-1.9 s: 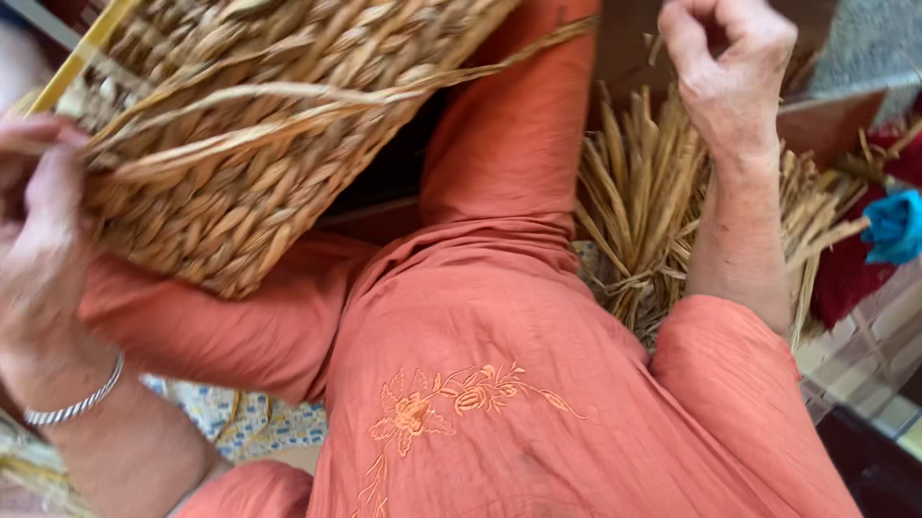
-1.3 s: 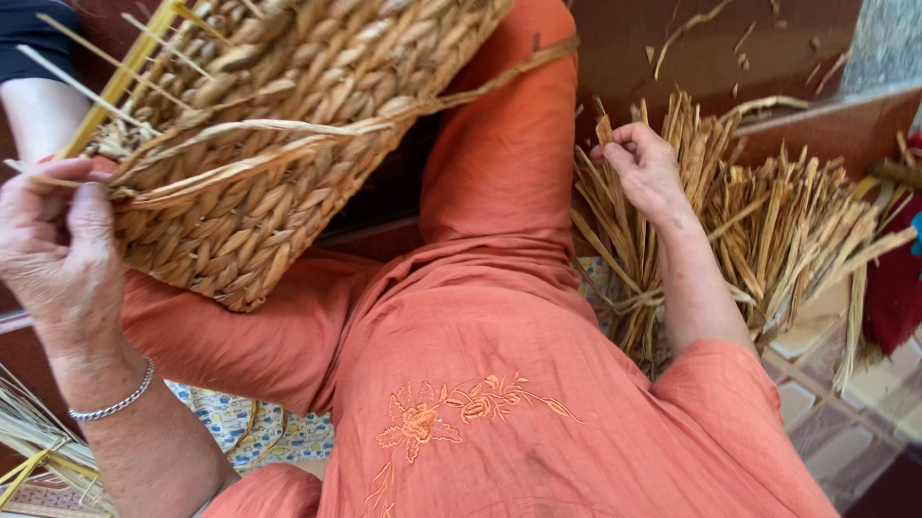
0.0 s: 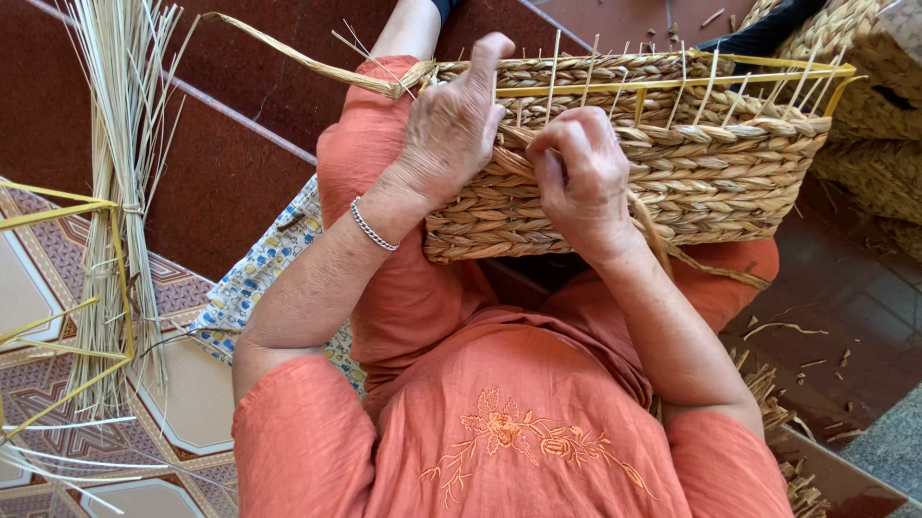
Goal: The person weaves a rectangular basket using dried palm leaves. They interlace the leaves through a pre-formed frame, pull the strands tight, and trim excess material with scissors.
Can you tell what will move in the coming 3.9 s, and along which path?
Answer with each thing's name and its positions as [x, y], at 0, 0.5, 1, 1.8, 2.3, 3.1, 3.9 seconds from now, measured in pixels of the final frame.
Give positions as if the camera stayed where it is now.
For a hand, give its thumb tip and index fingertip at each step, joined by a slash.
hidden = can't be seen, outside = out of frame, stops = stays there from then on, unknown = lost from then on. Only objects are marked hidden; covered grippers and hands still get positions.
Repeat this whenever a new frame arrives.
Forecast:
dried palm leaf strand: [648, 230] [664, 230] [602, 201] [575, 164] [672, 164] hidden hidden
left hand: [494, 103]/[497, 76] [512, 113]/[522, 110] [525, 153]/[512, 137] [517, 108]/[519, 101] [532, 126]/[545, 114] [551, 138]/[571, 92] [545, 94]/[554, 90]
right hand: [530, 152]/[541, 145] [524, 172]/[544, 165] [540, 110]/[551, 103] [578, 147]/[592, 150] [583, 175]/[586, 155] [608, 112]/[600, 97] [692, 144]/[721, 141]

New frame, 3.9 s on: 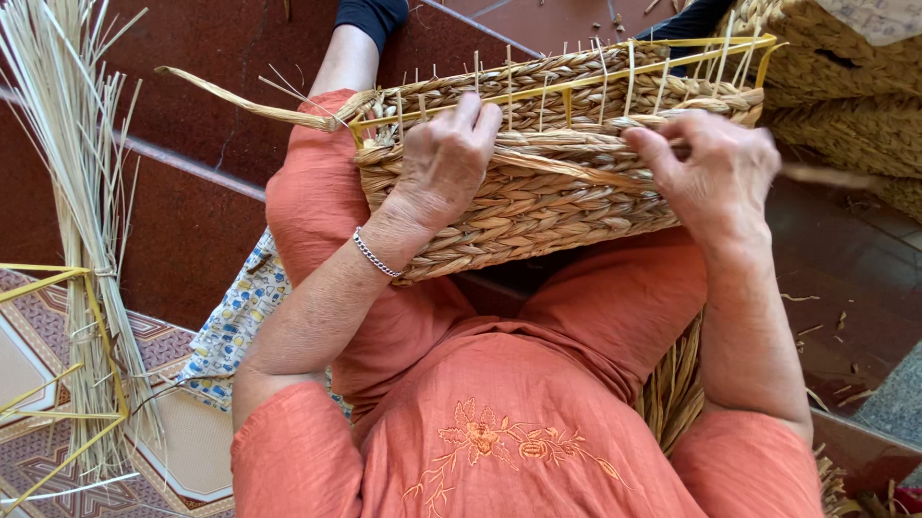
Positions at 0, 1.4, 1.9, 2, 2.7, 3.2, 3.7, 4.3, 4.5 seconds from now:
left hand: [481, 107]/[487, 102] [515, 141]/[518, 112] [506, 126]/[498, 125] [509, 118]/[502, 110] [515, 130]/[538, 105] [548, 162]/[529, 137] [540, 149]/[525, 148] [533, 101]/[529, 88] [531, 118]/[528, 91]
right hand: [628, 137]/[656, 129] [565, 108]/[566, 101] [527, 136]/[560, 134] [540, 141]/[565, 140] [584, 168]/[590, 166] [585, 99]/[585, 101] [544, 114]/[567, 108] [603, 160]/[638, 141] [611, 175]/[623, 164]

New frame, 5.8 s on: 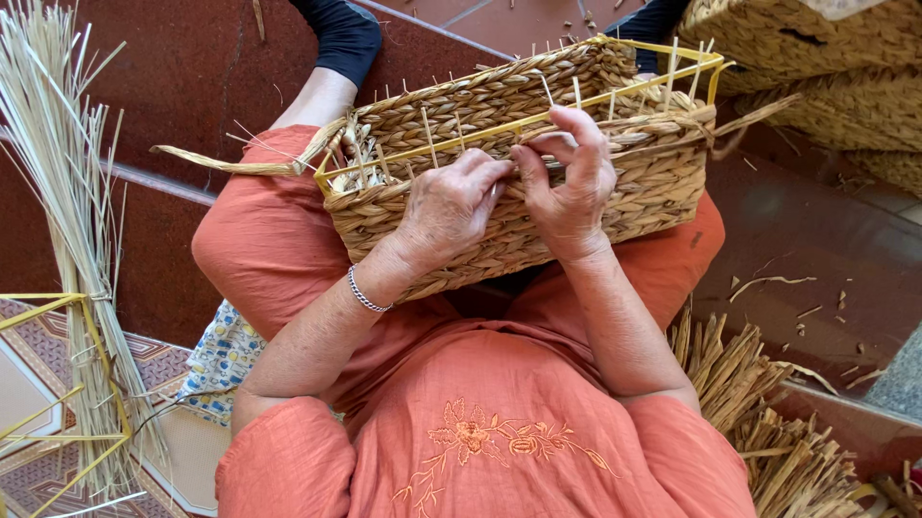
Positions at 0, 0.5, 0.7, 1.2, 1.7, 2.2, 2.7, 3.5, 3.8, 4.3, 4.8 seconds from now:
left hand: [500, 187]/[509, 169] [416, 35]/[428, 26] [466, 136]/[486, 116] [504, 150]/[510, 152] [510, 147]/[527, 144] [414, 62]/[408, 29] [525, 141]/[531, 156] [522, 138]/[545, 143] [530, 134]/[551, 140] [352, 117]/[360, 107] [370, 136]/[343, 171]
right hand: [519, 149]/[557, 119] [512, 147]/[519, 148] [512, 149]/[517, 145] [531, 152]/[533, 119] [515, 153]/[517, 138] [515, 165]/[529, 149] [504, 175]/[513, 159] [573, 141]/[569, 109] [565, 141]/[566, 122] [546, 103]/[543, 101] [513, 114]/[512, 115]

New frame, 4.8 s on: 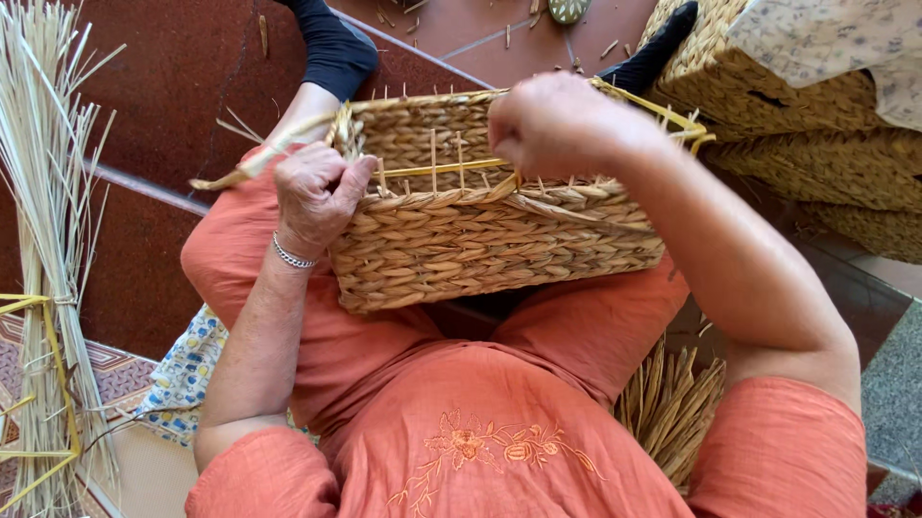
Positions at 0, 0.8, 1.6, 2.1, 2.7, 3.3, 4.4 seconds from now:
rectangular woven basket with yellow frame: [504, 199] [489, 175] [477, 176] [508, 185] [504, 179] [503, 169] [499, 164]
dried palm leaf strand: hidden hidden hidden [672, 390] [672, 286] [642, 249] [620, 254]
left hand: [370, 154]/[340, 186] [497, 178]/[496, 149] [499, 167]/[494, 166] [485, 168]/[484, 160] [491, 205]/[511, 191] [498, 211]/[510, 195] [545, 183]/[548, 168]
right hand: [510, 144]/[508, 145] [519, 137]/[502, 125] [730, 304]/[741, 315] [666, 372]/[683, 386] [658, 295]/[658, 281] [523, 186]/[537, 187] [588, 177]/[604, 180]

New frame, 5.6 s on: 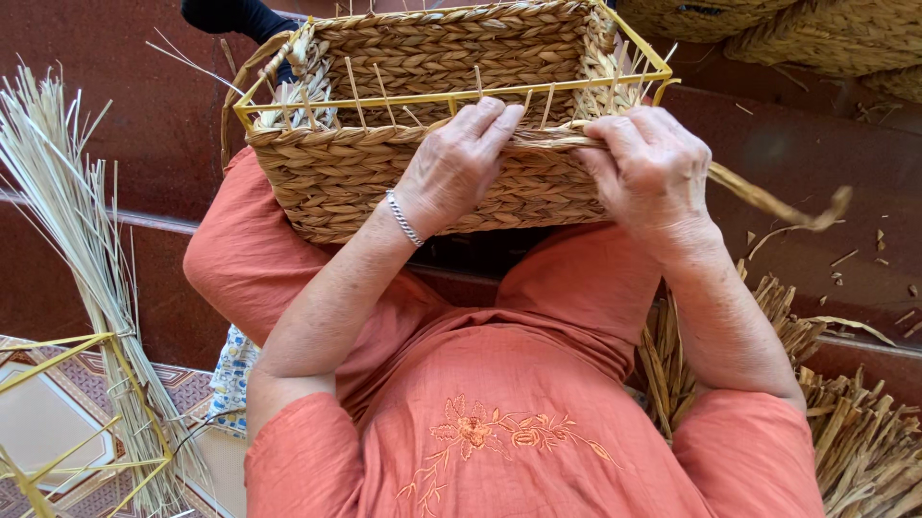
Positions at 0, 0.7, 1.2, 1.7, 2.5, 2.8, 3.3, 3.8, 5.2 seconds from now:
left hand: [493, 146]/[514, 104] [507, 137]/[507, 129] [509, 137]/[524, 96] [510, 122]/[503, 119] [514, 147]/[541, 108] [540, 161]/[537, 137] [526, 145]/[521, 143] [538, 109]/[541, 96] [561, 112]/[556, 86]
right hand: [582, 147]/[595, 135] [547, 111]/[551, 94] [583, 113]/[587, 105] [542, 141]/[577, 147] [561, 178]/[581, 152] [568, 116]/[588, 114] [557, 121]/[597, 121] [626, 149]/[655, 149] [600, 137]/[623, 129]

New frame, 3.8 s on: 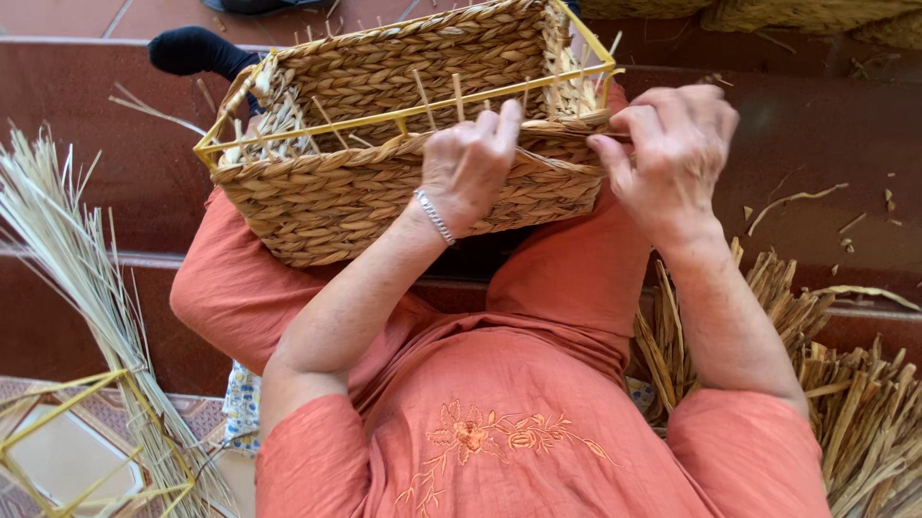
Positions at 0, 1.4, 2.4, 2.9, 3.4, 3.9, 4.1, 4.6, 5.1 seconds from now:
rectangular woven basket with yellow frame: [406, 132] [410, 128] [416, 127] [416, 124] [440, 142] [434, 131] [429, 130] [416, 126] [412, 120]
dried palm leaf strand: hidden hidden hidden hidden [676, 316] [720, 176] [636, 149] [688, 142] [629, 137]
left hand: [501, 110]/[503, 96] [521, 112]/[511, 87] [553, 130]/[555, 105] [536, 124]/[532, 127] [526, 101]/[533, 91] [533, 128]/[543, 113] [525, 141]/[538, 130] [533, 153]/[539, 144] [542, 94]/[547, 83]
right hand: [591, 140]/[618, 138] [562, 132]/[585, 121] [599, 91]/[609, 86] [566, 113]/[602, 109] [666, 269]/[680, 265] [711, 184]/[713, 184] [608, 144]/[628, 141] [552, 119]/[580, 122] [594, 152]/[617, 139]

